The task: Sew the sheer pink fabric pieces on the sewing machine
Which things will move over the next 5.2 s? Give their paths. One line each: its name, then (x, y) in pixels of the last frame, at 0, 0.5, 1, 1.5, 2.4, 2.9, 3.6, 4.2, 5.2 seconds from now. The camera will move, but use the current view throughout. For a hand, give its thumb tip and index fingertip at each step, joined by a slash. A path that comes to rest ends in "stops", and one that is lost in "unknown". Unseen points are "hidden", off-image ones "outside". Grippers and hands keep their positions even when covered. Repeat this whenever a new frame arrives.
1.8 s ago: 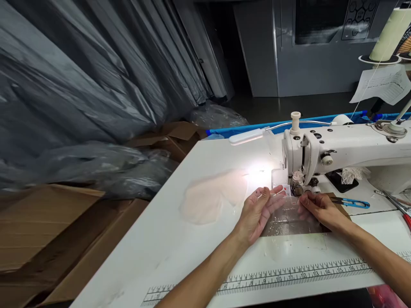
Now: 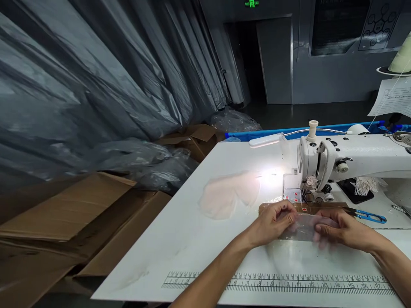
sheer pink fabric piece: (304, 231) (302, 219) (301, 218) (311, 223) (295, 218) (292, 215) stops
left hand: (304, 217)/(297, 223) (297, 198)/(289, 203) (295, 194)/(285, 200) (295, 226)/(293, 217) (293, 222)/(287, 202) (287, 209)/(277, 191) (288, 207)/(278, 194) (287, 206)/(277, 193) (283, 200)/(275, 191)
right hand: (315, 228)/(312, 230) (311, 199)/(317, 211) (309, 205)/(314, 210) (329, 228)/(330, 223) (304, 218)/(296, 213) (309, 211)/(300, 202) (309, 215)/(299, 208) (315, 207)/(304, 203) (311, 224)/(299, 220)

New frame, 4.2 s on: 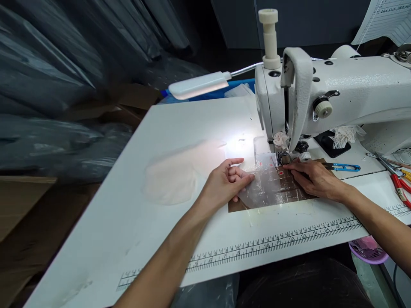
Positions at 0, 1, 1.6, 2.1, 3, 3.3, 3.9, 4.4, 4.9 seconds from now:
sheer pink fabric piece: (265, 181) (262, 184) (270, 182) (272, 183) (274, 182) (274, 182) (277, 177) (276, 174) (277, 170)
left hand: (257, 175)/(246, 162) (253, 169)/(244, 159) (276, 172)/(277, 165) (275, 175)/(279, 160) (275, 175)/(280, 160) (276, 176)/(280, 161) (277, 184)/(280, 178) (277, 178)/(277, 170) (276, 172)/(277, 162)
right hand: (291, 171)/(279, 168) (287, 189)/(275, 187) (289, 184)/(277, 183) (288, 183)/(276, 178) (288, 183)/(276, 180) (290, 181)/(277, 179) (291, 181)/(277, 178) (289, 180)/(277, 177) (289, 177)/(277, 171)

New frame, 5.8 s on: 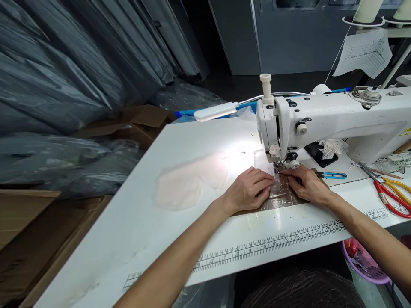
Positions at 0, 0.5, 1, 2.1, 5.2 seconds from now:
sheer pink fabric piece: (268, 169) (268, 173) (267, 169) (263, 162) hidden
left hand: (269, 185)/(274, 184) (271, 192)/(277, 191) (271, 194)/(271, 195) (270, 187)/(273, 175) (168, 173)/(171, 174)
right hand: (288, 176)/(278, 173) (286, 184)/(274, 179) (286, 184)/(274, 181) (285, 179)/(280, 176) unknown

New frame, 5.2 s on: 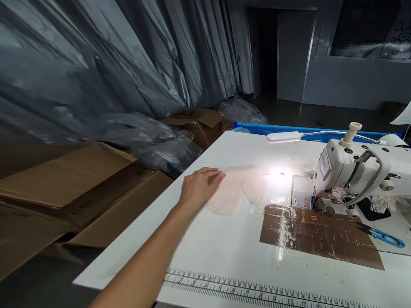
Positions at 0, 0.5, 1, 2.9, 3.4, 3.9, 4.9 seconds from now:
sheer pink fabric piece: (224, 192) (225, 191) (275, 231) (316, 224) (313, 229) (314, 230) (301, 225)
left hand: (223, 175)/(222, 176) (221, 173)/(221, 173) (272, 227)/(276, 229) (305, 195)/(291, 200) (309, 235)/(314, 212) (310, 260)/(319, 225) (300, 217)/(292, 198)

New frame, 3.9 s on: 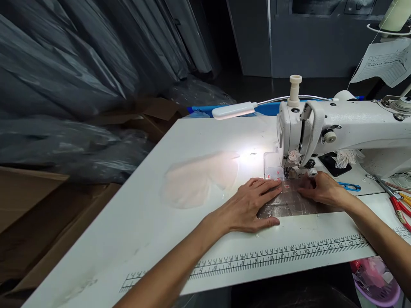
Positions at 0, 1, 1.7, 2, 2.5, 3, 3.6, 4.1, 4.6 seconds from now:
sheer pink fabric piece: (286, 198) (274, 196) (273, 195) (273, 196) (272, 197) (276, 197) (280, 195) stops
left hand: (281, 223)/(288, 192) (270, 190)/(262, 175) (273, 192)/(262, 176) (273, 192)/(262, 176) (267, 183)/(263, 176) (282, 188)/(281, 181) (283, 186)/(284, 174) stops
right hand: (299, 190)/(305, 190) (290, 195)/(278, 189) (293, 194)/(282, 192) (293, 195)/(282, 192) (295, 205)/(282, 203) (295, 201)/(283, 198) (296, 194)/(284, 188) stops

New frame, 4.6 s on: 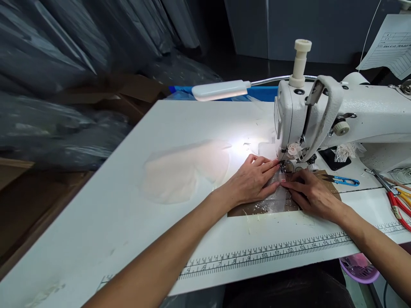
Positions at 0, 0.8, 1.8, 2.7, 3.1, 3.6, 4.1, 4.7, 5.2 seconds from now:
sheer pink fabric piece: (276, 190) (277, 186) (277, 175) (276, 168) (276, 168) (274, 166) (272, 161) (272, 158) (270, 155)
left hand: (280, 182)/(281, 168) (279, 191)/(281, 184) (280, 177)/(278, 167) (282, 187)/(283, 188) (284, 189)/(284, 192) (279, 193)/(281, 193) (277, 191)/(283, 185) (277, 189)/(282, 177) (276, 185)/(277, 173)
right hand: (290, 190)/(279, 185) (291, 189)/(280, 184) (291, 188)/(279, 178) (301, 178)/(289, 174) (295, 185)/(281, 178) (292, 186)/(280, 179) (291, 187)/(280, 178) (292, 186)/(281, 175) unknown

